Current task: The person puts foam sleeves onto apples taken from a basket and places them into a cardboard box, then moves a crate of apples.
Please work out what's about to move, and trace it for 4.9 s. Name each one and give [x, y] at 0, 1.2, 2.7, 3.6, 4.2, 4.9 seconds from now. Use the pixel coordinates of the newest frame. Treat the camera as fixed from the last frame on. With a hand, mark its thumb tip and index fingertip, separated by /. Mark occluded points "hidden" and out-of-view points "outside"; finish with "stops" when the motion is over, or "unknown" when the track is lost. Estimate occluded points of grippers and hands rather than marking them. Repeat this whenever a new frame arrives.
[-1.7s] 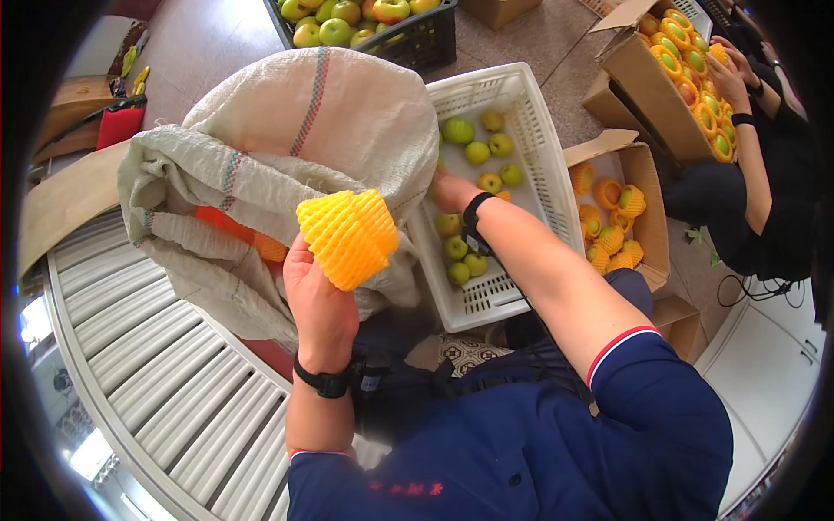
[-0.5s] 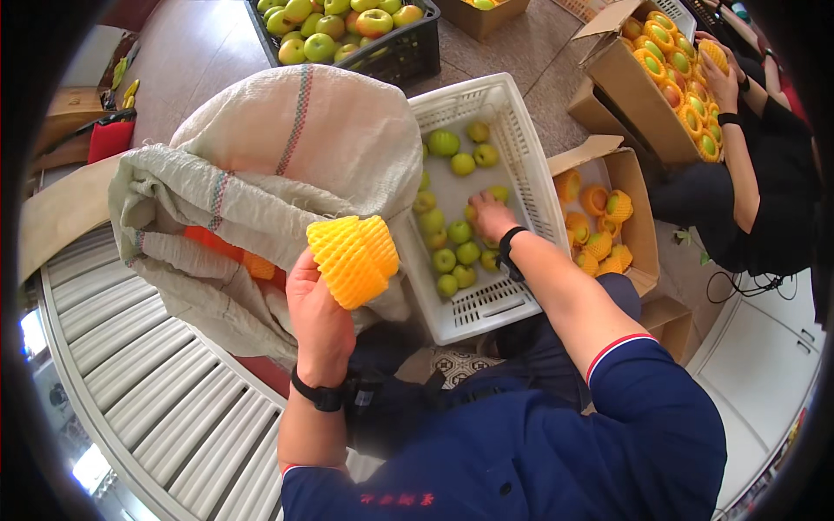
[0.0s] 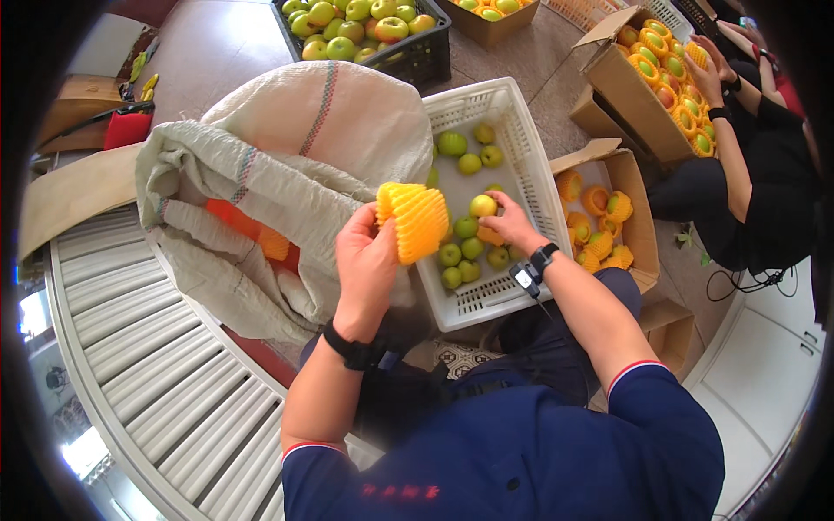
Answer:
yellow foam net sleeve: [413, 220] [472, 247] [486, 262] stops
yellow-green apple: [483, 206] [497, 253] [487, 255] [493, 256] stops
left hand: [391, 215]/[398, 205] [464, 256]/[455, 244] [487, 278]/[485, 227] [479, 264]/[485, 230] [493, 273]/[486, 229] [496, 270]/[486, 226]
right hand: [482, 221]/[481, 198] [500, 285]/[517, 242] [520, 269]/[512, 243] [522, 272]/[522, 244] [520, 273]/[505, 237] [516, 272]/[504, 237]

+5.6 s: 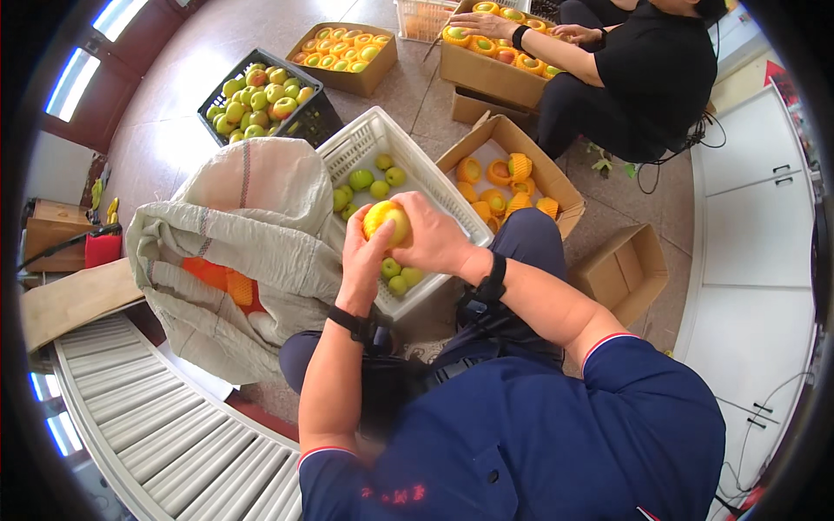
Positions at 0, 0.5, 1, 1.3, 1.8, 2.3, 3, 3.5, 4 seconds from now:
yellow foam net sleeve: [383, 223] [536, 171] hidden hidden hidden hidden hidden hidden hidden
yellow-green apple: [391, 224] [540, 168] hidden hidden hidden hidden hidden hidden hidden
yellow foam net sleeve: hidden hidden hidden hidden hidden [236, 279] [375, 214] [393, 237] [363, 244]
left hand: [388, 220]/[379, 204] [383, 218]/[378, 211] [398, 207]/[387, 199] [294, 227]/[297, 221] [258, 290]/[261, 285] [233, 285]/[229, 278] [364, 238]/[362, 221] [377, 248]/[370, 229] [352, 243]/[353, 238]
right hand: [392, 246]/[398, 196] [530, 172]/[541, 163] [568, 207]/[558, 209] [533, 202]/[535, 193] [512, 194]/[509, 188] [512, 191]/[510, 189] [377, 228]/[374, 209] [407, 241]/[406, 227] [413, 220]/[419, 208]

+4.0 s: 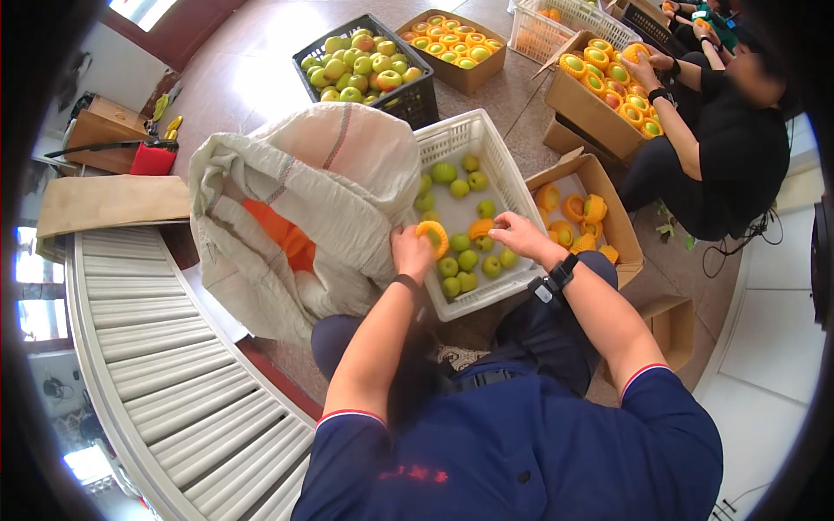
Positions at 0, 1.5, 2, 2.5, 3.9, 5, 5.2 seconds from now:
left hand: [422, 235]/[423, 230] [420, 260]/[419, 242] stops
right hand: [489, 232]/[496, 222] [441, 202]/[453, 188] [454, 236]/[463, 223] [457, 244]/[457, 225] [413, 190]/[430, 186] [420, 218]/[427, 209] [421, 222]/[428, 212]

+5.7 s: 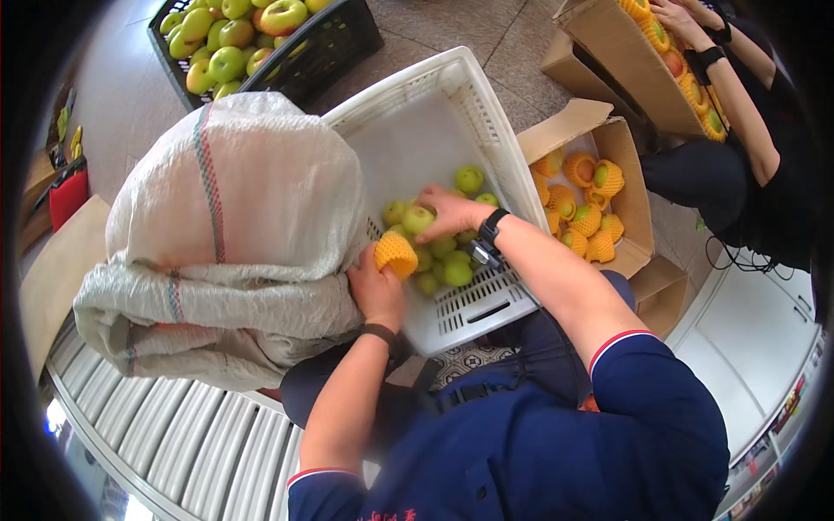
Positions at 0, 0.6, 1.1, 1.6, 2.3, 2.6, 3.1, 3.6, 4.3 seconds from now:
yellow foam net sleeve: [395, 255] [394, 255] [385, 289] [390, 339] [421, 372] [470, 358] [453, 344] [454, 349] [461, 351]
green apple: [417, 219] [466, 240] [469, 295] [432, 409] [456, 377] [489, 362] [477, 362] [475, 355] [461, 351]
left hand: [380, 265]/[372, 245] [378, 252]/[372, 238] [363, 292]/[366, 276] [378, 347]/[366, 332] [419, 381]/[407, 372] [459, 373]/[443, 366] [430, 340]/[420, 306] [451, 358]/[435, 317] [456, 382]/[449, 324]
right hand: [418, 240]/[414, 203] [468, 263]/[462, 221] [470, 319]/[473, 271] [436, 426]/[429, 388] [444, 399]/[449, 356] [470, 367]/[496, 354] [462, 374]/[482, 350] [460, 376]/[478, 346] [502, 344]/[497, 318]

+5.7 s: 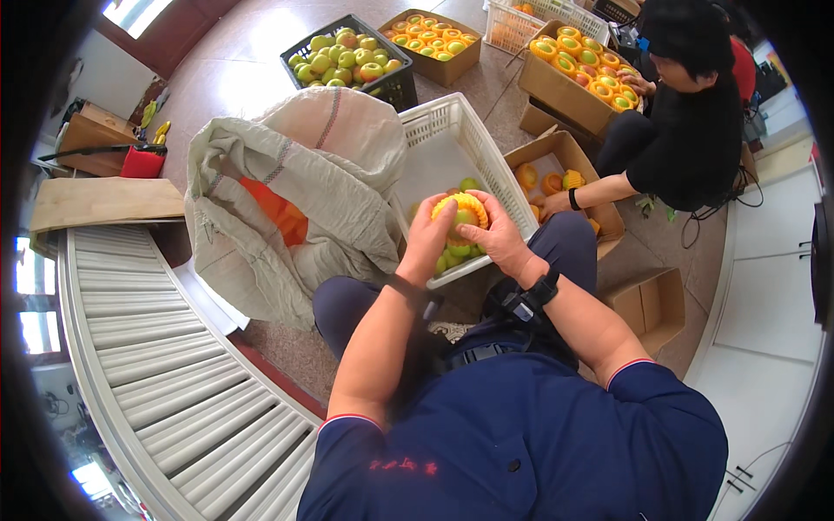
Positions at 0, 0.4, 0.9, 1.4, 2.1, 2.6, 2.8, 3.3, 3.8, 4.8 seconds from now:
yellow foam net sleeve: [461, 214] [464, 214] [462, 212] [456, 211] [594, 210] hidden hidden hidden hidden hidden
green apple: [460, 219] [460, 220] [457, 218] [459, 215] [599, 207] hidden hidden hidden hidden hidden
left hand: [450, 204]/[450, 196] [443, 198]/[448, 200] [436, 193]/[449, 198] [434, 193]/[453, 198] [439, 191]/[449, 197] [444, 195]/[446, 203] [455, 184]/[457, 190] [331, 172]/[346, 170] [304, 210]/[304, 206] [325, 186]/[335, 176]
right hand: [460, 227]/[465, 194] [458, 230]/[463, 196] [457, 223]/[466, 193] [454, 234]/[469, 188] [586, 212]/[598, 206] [577, 246]/[578, 251] [585, 249]/[590, 244] [581, 206]/[574, 210] [558, 208]/[558, 210] [539, 209]/[544, 192]

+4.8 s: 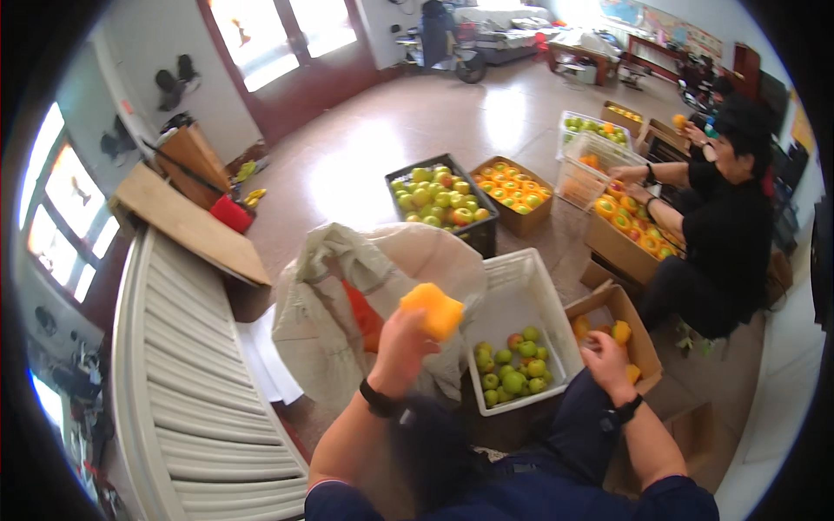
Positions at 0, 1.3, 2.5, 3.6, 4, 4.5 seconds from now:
yellow foam net sleeve: [431, 311] [515, 339] [508, 345] [515, 345] [511, 346] [471, 325]
left hand: [419, 314]/[426, 307] [507, 350]/[501, 328] [500, 347]/[493, 337] [504, 351]/[503, 334] [506, 350]/[506, 333] [464, 315]/[469, 311]
right hand: [583, 351]/[588, 336] [525, 338]/[528, 327] [517, 346]/[517, 325] [521, 348]/[521, 328] [519, 348]/[516, 330] [516, 326]/[519, 314]

